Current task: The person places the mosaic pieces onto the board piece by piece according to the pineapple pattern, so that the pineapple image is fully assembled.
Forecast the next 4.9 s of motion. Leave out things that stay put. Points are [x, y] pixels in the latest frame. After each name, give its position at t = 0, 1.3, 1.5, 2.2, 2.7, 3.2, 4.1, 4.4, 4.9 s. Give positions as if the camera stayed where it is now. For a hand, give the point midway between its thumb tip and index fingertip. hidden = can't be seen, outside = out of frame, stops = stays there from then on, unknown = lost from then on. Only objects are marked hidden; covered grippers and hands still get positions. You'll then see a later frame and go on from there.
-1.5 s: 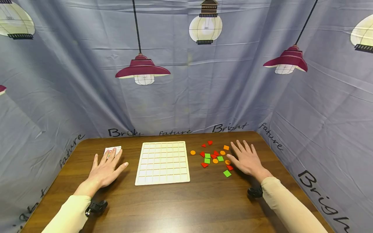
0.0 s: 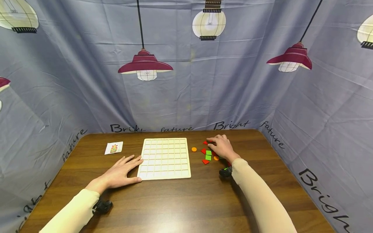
red triangle mosaic piece: [205, 143] [205, 143] [205, 143] [205, 143] [203, 141] [177, 144] [165, 146] stops
right hand: [211, 142] [210, 143] [210, 144] [210, 145] [207, 143] [181, 145] [169, 147] stops

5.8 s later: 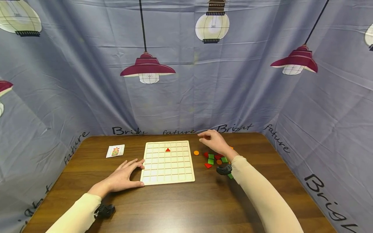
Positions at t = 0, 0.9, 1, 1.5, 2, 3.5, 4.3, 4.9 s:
orange square mosaic piece: [230, 148] [230, 148] [230, 148] [230, 148] [230, 148] [230, 148] [230, 149] [206, 144]
right hand: [202, 138] [232, 141] [234, 142] [239, 147] [238, 149] [237, 150] [236, 151] [212, 146]

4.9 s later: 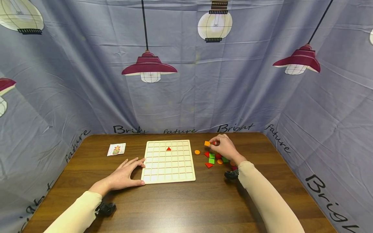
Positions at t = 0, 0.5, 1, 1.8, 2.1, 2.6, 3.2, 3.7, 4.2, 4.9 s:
orange square mosaic piece: [207, 144] [180, 149] [171, 153] stops
right hand: [213, 146] [186, 150] [175, 154] [173, 154] [173, 154] [173, 154] [187, 146] [208, 142] [222, 144] [220, 144]

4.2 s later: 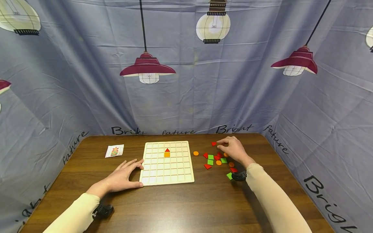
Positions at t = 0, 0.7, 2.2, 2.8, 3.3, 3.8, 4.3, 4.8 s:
red quarter-circle mosaic piece: [214, 144] [214, 144] [214, 148] [214, 148] [196, 148] [175, 154] stops
right hand: [221, 145] [218, 145] [218, 149] [218, 149] [199, 149] [179, 155] stops

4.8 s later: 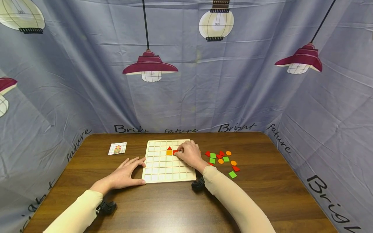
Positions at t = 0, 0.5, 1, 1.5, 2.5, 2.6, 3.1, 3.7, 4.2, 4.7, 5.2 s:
right hand: [179, 153] [179, 152] [188, 146] [213, 143] [227, 153] stops

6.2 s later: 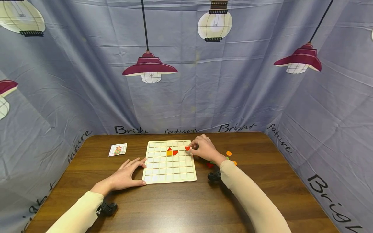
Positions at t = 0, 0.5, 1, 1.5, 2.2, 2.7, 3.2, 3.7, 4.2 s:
red quarter-circle mosaic piece: [188, 148] [166, 153] stops
right hand: [192, 151] [171, 155] [168, 155] [168, 154] [169, 153] [187, 143] [215, 142] [233, 151] [234, 154]

